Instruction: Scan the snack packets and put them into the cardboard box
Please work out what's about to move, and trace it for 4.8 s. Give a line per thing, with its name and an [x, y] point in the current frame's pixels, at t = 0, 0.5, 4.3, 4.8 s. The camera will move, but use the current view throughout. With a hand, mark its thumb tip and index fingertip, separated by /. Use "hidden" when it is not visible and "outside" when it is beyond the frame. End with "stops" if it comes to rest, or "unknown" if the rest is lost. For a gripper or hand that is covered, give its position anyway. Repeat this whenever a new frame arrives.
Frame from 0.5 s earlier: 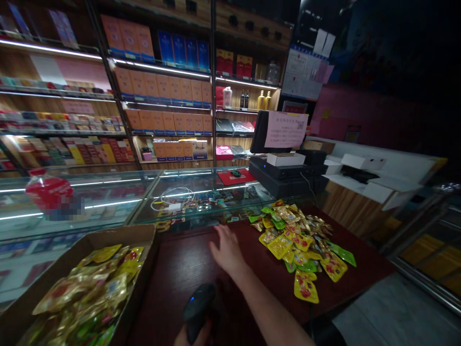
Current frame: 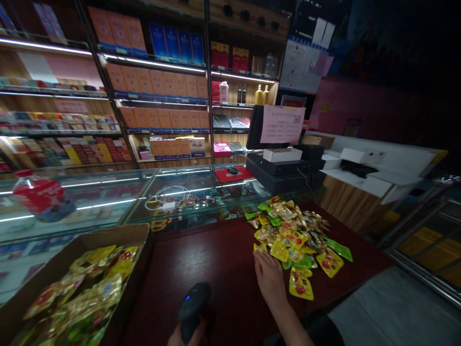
black handheld barcode scanner: hidden [193, 296] hidden [213, 278]
yellow snack packets: [260, 252] [247, 274] [250, 286] [242, 308]
right hand: [258, 262]/[254, 252] [245, 267]/[245, 259] [248, 273]/[248, 273] [240, 289]/[239, 294]

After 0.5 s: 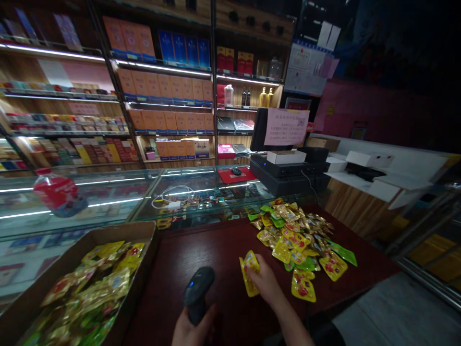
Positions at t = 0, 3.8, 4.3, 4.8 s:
black handheld barcode scanner: [197, 291] hidden [217, 275] [215, 279]
yellow snack packets: [250, 273] [253, 284] [245, 305] [243, 313]
right hand: [248, 266]/[248, 259] [251, 272]/[250, 272] [243, 286]/[242, 291] [246, 283]/[233, 289]

